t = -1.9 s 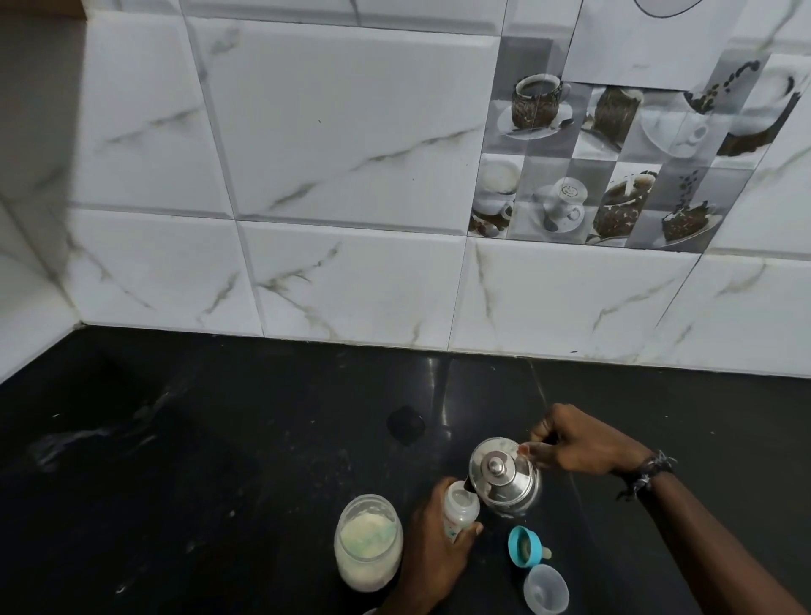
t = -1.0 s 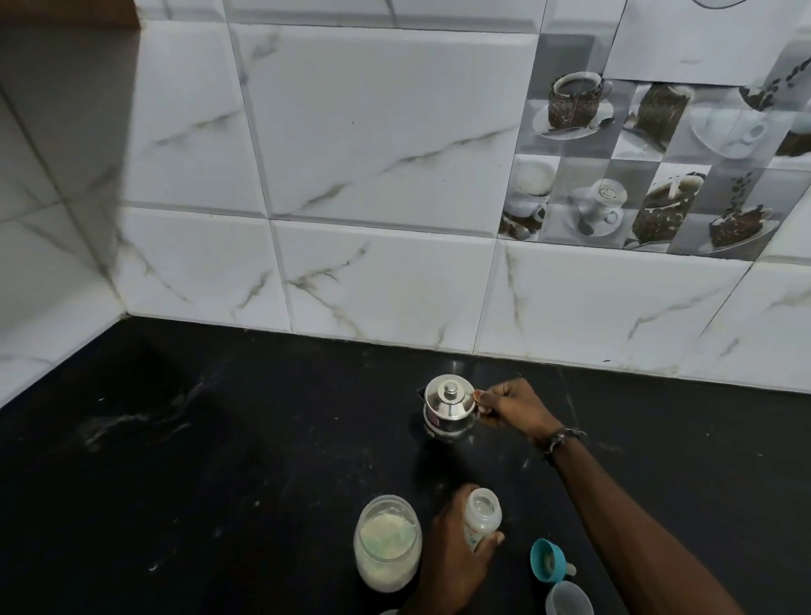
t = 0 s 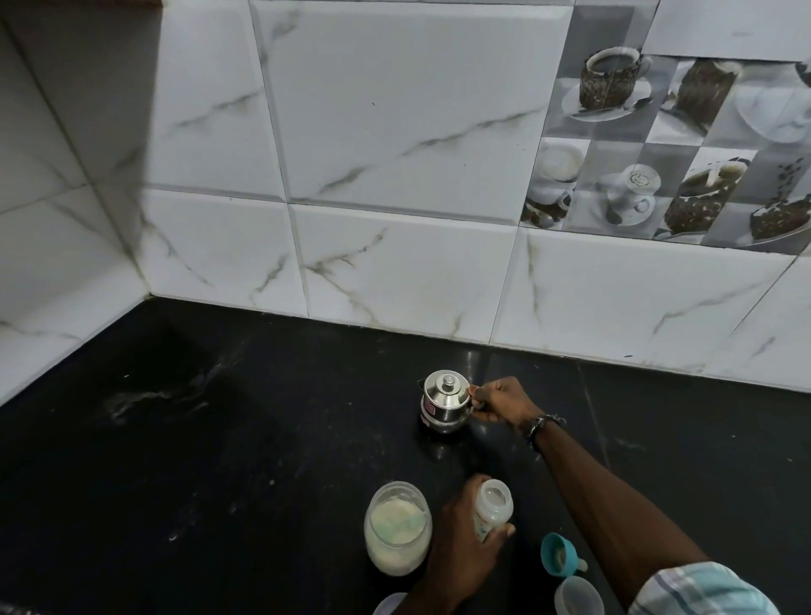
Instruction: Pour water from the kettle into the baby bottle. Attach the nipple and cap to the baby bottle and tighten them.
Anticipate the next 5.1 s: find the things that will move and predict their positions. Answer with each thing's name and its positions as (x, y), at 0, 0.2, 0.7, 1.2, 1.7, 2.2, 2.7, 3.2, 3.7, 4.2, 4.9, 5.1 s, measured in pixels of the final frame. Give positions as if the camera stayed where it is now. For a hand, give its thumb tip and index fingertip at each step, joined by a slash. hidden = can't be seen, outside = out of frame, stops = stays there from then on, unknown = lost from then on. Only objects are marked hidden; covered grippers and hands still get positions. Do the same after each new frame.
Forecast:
nipple with turquoise ring: (560, 555) (560, 555) (560, 555) (560, 555) (559, 556) (552, 528) (500, 493) stops
right hand: (470, 392)/(477, 409) (469, 392)/(476, 409) (486, 375)/(492, 396) (549, 498)/(555, 487) (559, 559)/(573, 558) (541, 532)/(554, 523) (505, 495)/(495, 474) (499, 514)/(480, 455) (479, 511)/(501, 432) (469, 512)/(516, 425) (498, 522)/(509, 428) (487, 514)/(514, 437)

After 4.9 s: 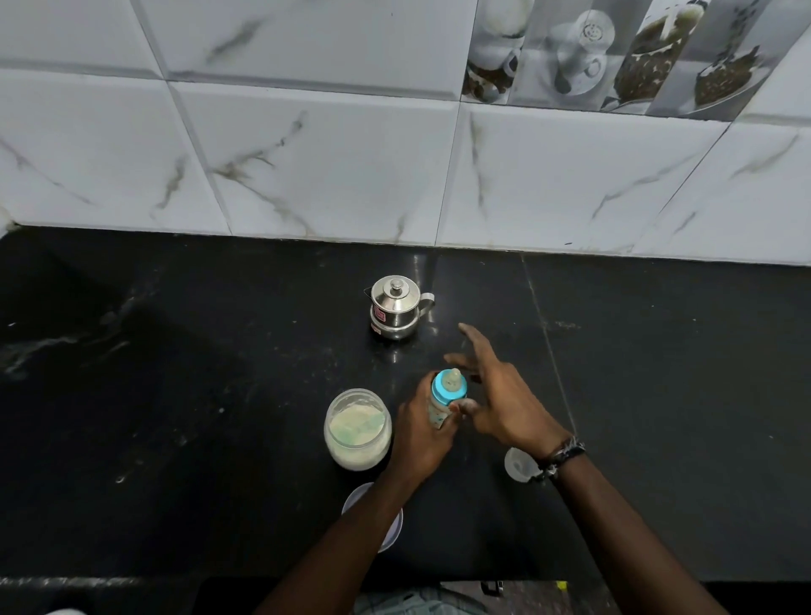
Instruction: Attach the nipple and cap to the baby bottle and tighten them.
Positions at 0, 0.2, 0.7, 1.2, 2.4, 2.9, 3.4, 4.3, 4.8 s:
translucent bottle cap: (521, 465) (521, 465) (521, 465) (521, 465) (480, 345) (455, 374) stops
left hand: (464, 410)/(448, 371) (465, 408)/(448, 372) (465, 410)/(448, 375) (465, 408)/(449, 373) (466, 414)/(444, 373) (461, 413)/(447, 377) (460, 412)/(445, 382) (456, 410)/(443, 373) (447, 458)/(423, 398)
right hand: (454, 409)/(460, 323) (443, 405)/(465, 331) (449, 402)/(459, 334) (435, 396)/(468, 354) (462, 350)/(472, 322) (436, 392)/(448, 352) (450, 399)/(432, 360) (449, 399)/(437, 356) (440, 421)/(461, 350)

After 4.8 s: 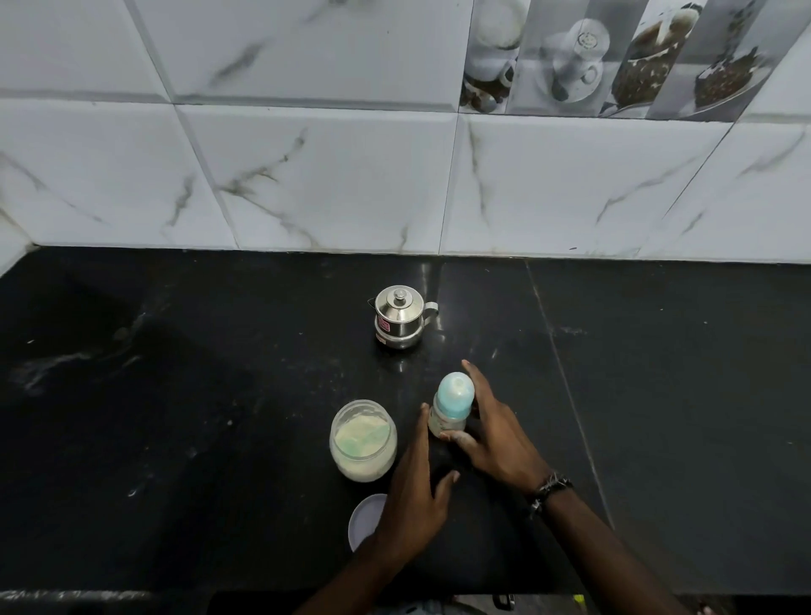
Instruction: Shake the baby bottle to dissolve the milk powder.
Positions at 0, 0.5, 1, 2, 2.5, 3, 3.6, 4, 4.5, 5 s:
clear printed baby bottle: (447, 418) (447, 418) (448, 418) (482, 403) (473, 407) (474, 415) (474, 405) (469, 406) (463, 398) (469, 394)
nipple with turquoise ring: (452, 402) (453, 403) (453, 401) (494, 374) (497, 368) (494, 371) (486, 360) (484, 357) (481, 348) (492, 339)
translucent bottle cap: (456, 391) (455, 392) (456, 390) (500, 357) (505, 352) (500, 354) (489, 341) (488, 337) (486, 329) (498, 320)
left hand: (453, 469)/(427, 408) (377, 499)/(374, 487) (314, 470)/(313, 465) (314, 453)/(305, 435) stops
right hand: (444, 432)/(464, 359) (438, 432)/(452, 380) (435, 438)/(453, 383) (464, 394)/(494, 365) (461, 391)/(488, 370) (471, 375)/(524, 348) (453, 409)/(489, 324) (453, 410)/(482, 318) (451, 399)/(485, 304) (461, 396)/(493, 300)

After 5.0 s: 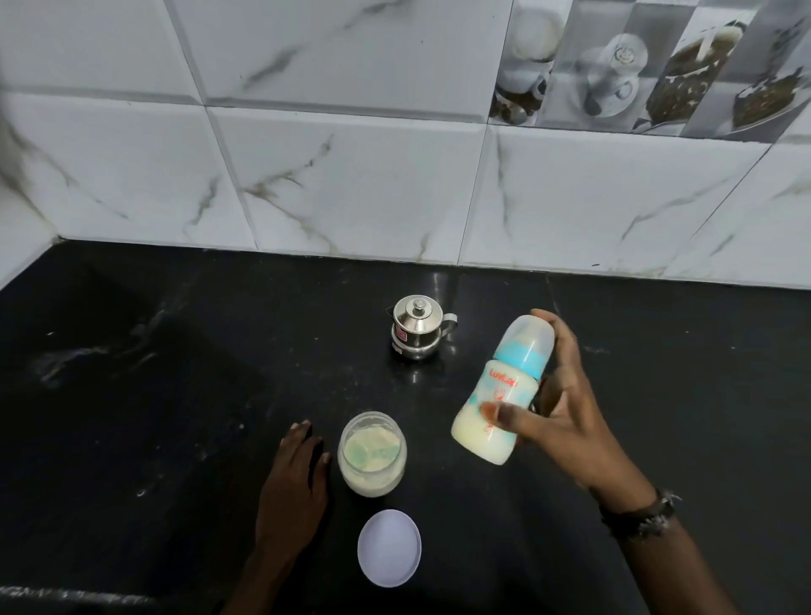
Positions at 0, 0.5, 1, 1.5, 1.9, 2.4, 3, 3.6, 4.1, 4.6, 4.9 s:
right hand: (485, 413)/(523, 316) (491, 418)/(522, 317) (482, 420)/(510, 318) (485, 423)/(506, 324) (486, 425)/(501, 326) (482, 427)/(509, 324) (477, 426)/(510, 324) (484, 434)/(506, 331) (480, 428)/(496, 331) (482, 432)/(510, 324) (482, 441)/(499, 337)

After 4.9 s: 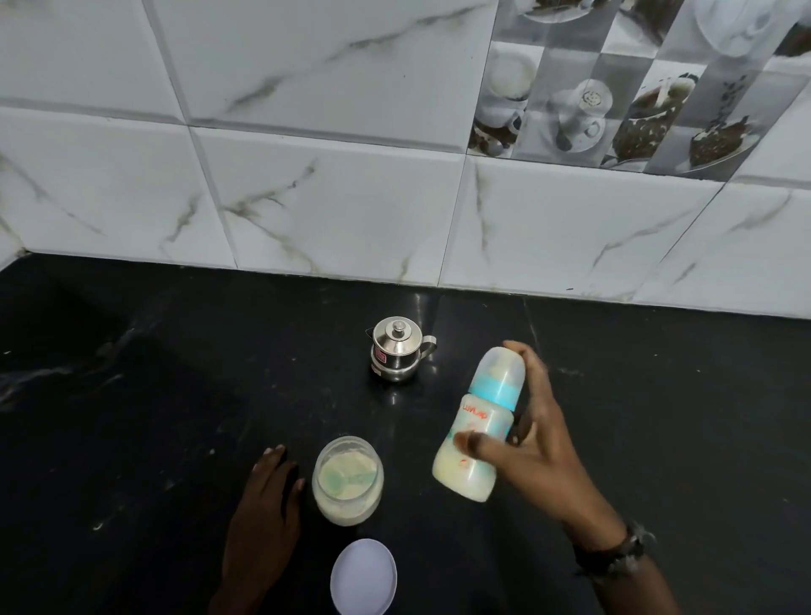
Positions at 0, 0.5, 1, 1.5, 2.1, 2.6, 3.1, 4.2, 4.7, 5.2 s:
clear printed baby bottle: (473, 448) (481, 450) (480, 444) (471, 448) (477, 432) (481, 433) (470, 437) (471, 466) (481, 453) (476, 454)
nipple with turquoise ring: (495, 391) (499, 386) (503, 389) (495, 389) (493, 389) (487, 391) (492, 386) (473, 409) (484, 402) (487, 398)
translucent bottle cap: (501, 369) (503, 371) (510, 367) (503, 369) (501, 364) (490, 367) (501, 363) (473, 383) (485, 378) (490, 375)
right hand: (458, 469)/(475, 364) (460, 474)/(470, 366) (462, 441)/(503, 344) (463, 434)/(510, 340) (467, 404)/(534, 329) (459, 421)/(483, 386) (456, 439)/(471, 400) (460, 472)/(458, 433) (464, 452)/(470, 415) (463, 454)/(468, 417)

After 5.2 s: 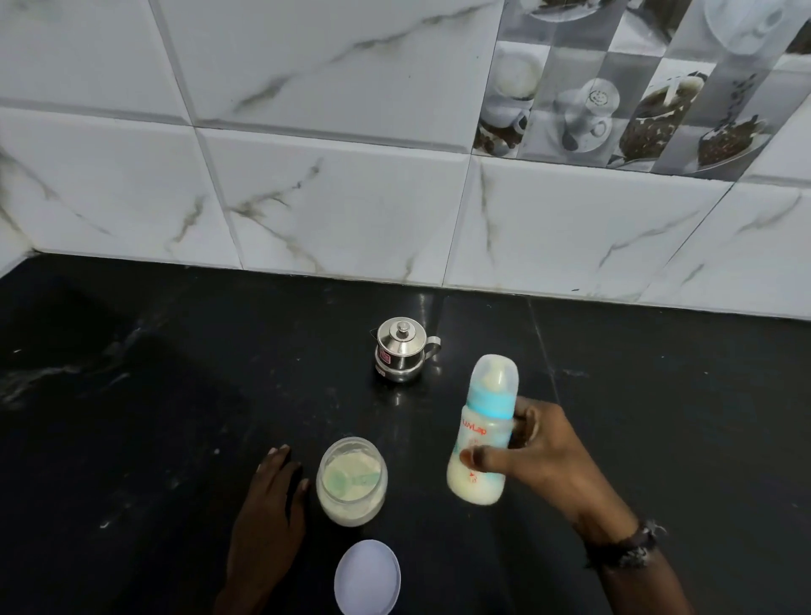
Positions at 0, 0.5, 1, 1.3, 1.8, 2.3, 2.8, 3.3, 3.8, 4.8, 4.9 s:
clear printed baby bottle: (480, 455) (476, 460) (481, 452) (473, 460) (472, 459) (471, 463) (472, 471) (471, 465) (475, 475) (437, 405) (437, 404)
nipple with turquoise ring: (492, 399) (492, 399) (503, 393) (486, 407) (489, 400) (490, 406) (482, 416) (494, 414) (482, 416) (446, 381) (442, 383)
translucent bottle cap: (494, 377) (497, 377) (509, 375) (490, 385) (492, 383) (497, 386) (485, 392) (502, 394) (485, 394) (451, 368) (446, 370)
right hand: (466, 455)/(472, 418) (466, 464)/(464, 431) (462, 453)/(470, 430) (462, 442)/(467, 422) (454, 450)/(453, 435) (460, 450)/(465, 427) (457, 456)/(465, 428) (458, 467)/(462, 440) (464, 475)/(462, 441) (436, 422)/(444, 378) (435, 420)/(440, 376)

